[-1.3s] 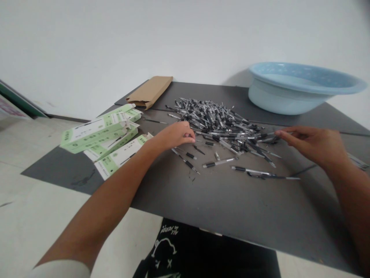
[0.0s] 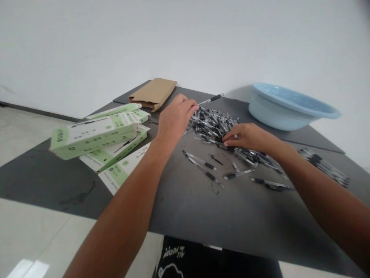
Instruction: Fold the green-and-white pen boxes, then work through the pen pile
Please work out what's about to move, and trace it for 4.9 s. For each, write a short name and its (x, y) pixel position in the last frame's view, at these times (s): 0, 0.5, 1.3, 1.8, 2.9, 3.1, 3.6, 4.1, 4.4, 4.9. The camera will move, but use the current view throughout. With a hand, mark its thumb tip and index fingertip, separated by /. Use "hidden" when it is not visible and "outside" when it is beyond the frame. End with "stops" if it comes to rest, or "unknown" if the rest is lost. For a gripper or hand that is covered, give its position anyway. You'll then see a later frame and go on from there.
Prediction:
clear pen barrel with black grip: (206, 102) (202, 90) (206, 79) (259, 137) (262, 186) (262, 188) (261, 186) stops
thin black ink refill: hidden hidden (199, 108) (279, 119) outside outside outside outside (367, 141) outside
left hand: (197, 107)/(197, 109) (192, 99)/(192, 101) (195, 93)/(195, 94) (250, 146)/(250, 145) (264, 192)/(266, 193) (263, 193)/(266, 195) (263, 197)/(267, 200) (263, 199)/(268, 201) (262, 197)/(267, 198) (260, 198)/(266, 198)
right hand: (226, 143)/(223, 141) (197, 125)/(193, 125) (200, 115)/(197, 113) (274, 126)/(271, 116) outside outside (361, 140)/outside (356, 141)/outside (353, 141)/outside (357, 141)/outside

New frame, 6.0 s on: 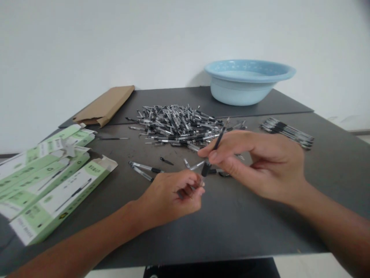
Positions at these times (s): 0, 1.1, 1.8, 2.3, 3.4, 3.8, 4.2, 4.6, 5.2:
clear pen barrel with black grip: (203, 175) (106, 110) (95, 106) (106, 101) (118, 108) (131, 119) (145, 129) (152, 132) (156, 135)
thin black ink refill: (217, 142) (93, 97) (84, 90) (97, 86) (114, 95) (132, 108) (148, 121) (157, 121) (162, 124)
clear pen cap: hidden hidden hidden hidden hidden (165, 151) (180, 165) (185, 154) (182, 158)
left hand: (197, 192)/(201, 190) (120, 122)/(121, 118) (109, 118)/(107, 120) (116, 118)/(115, 117) (125, 123)/(124, 125) (134, 130)/(129, 137) (145, 139)/(145, 141) (149, 141)/(145, 153) (181, 157)/(151, 156)
right hand: (218, 164)/(209, 168) (208, 145)/(207, 138) (167, 136)/(169, 135) (162, 135)/(163, 135) (151, 129)/(155, 133) (161, 155)/(166, 153) (179, 178)/(179, 162) (185, 161)/(177, 154) (176, 166)/(181, 156)

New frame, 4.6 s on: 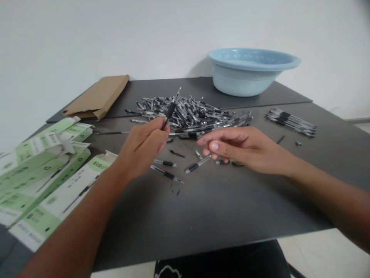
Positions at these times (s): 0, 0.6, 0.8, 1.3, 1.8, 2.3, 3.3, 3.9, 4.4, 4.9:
clear pen barrel with black grip: (166, 121) (175, 123) (176, 125) (123, 100) (146, 109) (190, 141) (192, 140) (185, 144) (192, 150) (193, 150)
thin black ink refill: (171, 109) (182, 111) (183, 114) (120, 83) (148, 94) (193, 128) (193, 126) (186, 128) (196, 133) (198, 129)
clear pen cap: (206, 144) (203, 147) (200, 149) (162, 115) (180, 129) (226, 167) (226, 162) (228, 163) (237, 171) (238, 170)
black pen cap clip: (177, 154) (176, 153) (176, 153) (175, 153) (199, 150) (239, 145) (244, 148) (248, 164) (246, 174) (244, 172)
left hand: (163, 132)/(160, 145) (203, 146)/(169, 147) (202, 149)/(166, 149) (161, 106)/(135, 124) (183, 129)/(146, 136) (226, 174)/(184, 166) (230, 164)/(184, 171) (228, 165)/(182, 177) (233, 175)/(190, 185) (235, 175)/(189, 188)
right hand: (209, 150)/(196, 144) (199, 156)/(199, 146) (198, 156)/(197, 144) (177, 159)/(172, 153) (179, 150)/(179, 152) (231, 139)/(218, 122) (251, 149)/(246, 138) (259, 174)/(251, 157) (253, 191)/(247, 167) (245, 189)/(240, 165)

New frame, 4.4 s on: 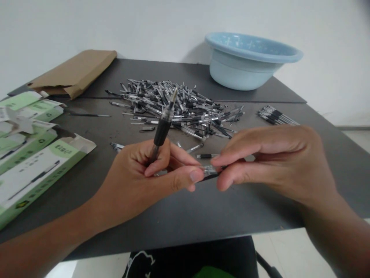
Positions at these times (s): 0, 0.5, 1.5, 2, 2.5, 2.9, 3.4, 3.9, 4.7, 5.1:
clear pen barrel with black grip: (158, 141) (158, 141) (154, 142) (159, 155) (165, 168) (160, 173) (154, 157) (148, 142) (142, 135) (143, 137)
thin black ink refill: (165, 122) (167, 116) (164, 116) (190, 134) (221, 156) (213, 166) (180, 137) (153, 112) (142, 110) (143, 112)
clear pen cap: (207, 170) (206, 169) (203, 170) hidden hidden hidden hidden (199, 165) (197, 157) (197, 161)
black pen cap clip: (214, 175) (210, 172) (206, 172) (201, 167) hidden hidden hidden (203, 166) (199, 164) (198, 165)
left hand: (202, 173)/(150, 181) (203, 175)/(147, 185) (202, 173)/(145, 190) unknown
right hand: (215, 195)/(212, 166) (209, 191)/(203, 164) (206, 186)/(201, 164) (206, 187)/(205, 159) (208, 187)/(212, 174) (200, 182)/(210, 177) (199, 184)/(209, 173) (199, 176)/(199, 153) (201, 167)/(196, 142) (198, 171)/(200, 149)

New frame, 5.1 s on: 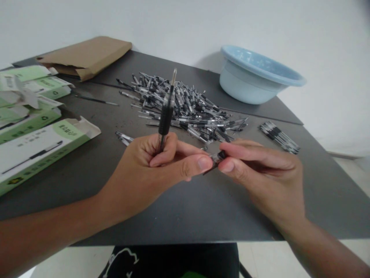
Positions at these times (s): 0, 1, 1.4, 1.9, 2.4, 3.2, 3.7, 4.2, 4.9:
clear pen barrel with black grip: (164, 130) (168, 132) (166, 128) (165, 128) (162, 130) (161, 128) (159, 131) (169, 134) (170, 133)
thin black ink refill: (168, 106) (176, 105) (171, 102) (169, 104) (166, 106) (163, 105) (159, 108) (173, 113) (176, 116)
clear pen cap: (214, 160) (214, 161) (212, 162) (209, 157) (206, 157) hidden hidden (213, 158) (208, 159)
black pen cap clip: (214, 164) (211, 169) (208, 170) (207, 163) (205, 163) (202, 165) (207, 160) (212, 154) (205, 155)
left hand: (208, 163)/(155, 173) (211, 165)/(157, 178) (209, 163)/(155, 172) (204, 159)/(156, 171) (203, 158)/(157, 170) (204, 156)/(156, 164) (206, 164)/(152, 170) (212, 164)/(158, 174) (210, 163)/(159, 171)
right hand: (212, 170)/(224, 148) (212, 170)/(220, 155) (210, 172)/(212, 162) (204, 175)/(210, 149) (205, 174)/(206, 162) (197, 175)/(201, 151) (203, 173)/(192, 157) (201, 179)/(204, 151) (201, 176)/(197, 151)

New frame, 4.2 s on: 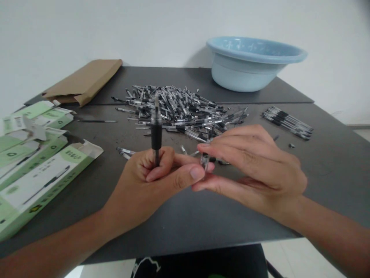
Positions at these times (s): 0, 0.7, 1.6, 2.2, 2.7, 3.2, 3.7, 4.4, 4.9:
clear pen barrel with black grip: (157, 145) (159, 144) (157, 142) (167, 145) (161, 132) (143, 126) (125, 133) (135, 133) (137, 128)
thin black ink refill: (157, 124) (161, 125) (159, 118) (175, 124) (165, 111) (141, 102) (111, 102) (127, 105) (131, 102)
clear pen cap: (205, 162) (201, 164) (205, 167) (202, 172) (202, 165) (199, 154) (194, 154) (193, 158) (196, 155)
black pen cap clip: (203, 158) (198, 160) (200, 160) (202, 171) (199, 163) (192, 151) (189, 147) stops
left hand: (205, 169)/(152, 187) (204, 168)/(154, 184) (204, 170)/(152, 185) (209, 184)/(155, 190) (204, 176)/(153, 175) (193, 164)/(145, 170) (190, 154)/(139, 179) (190, 154)/(141, 177) (193, 152)/(143, 172)
right hand: (196, 186)/(194, 157) (197, 182)/(187, 158) (193, 189)/(189, 161) (207, 178)/(193, 163) (207, 168)/(201, 155) (206, 153)/(206, 144) (197, 172)/(202, 152) (195, 178)/(200, 159) (205, 163)/(204, 152)

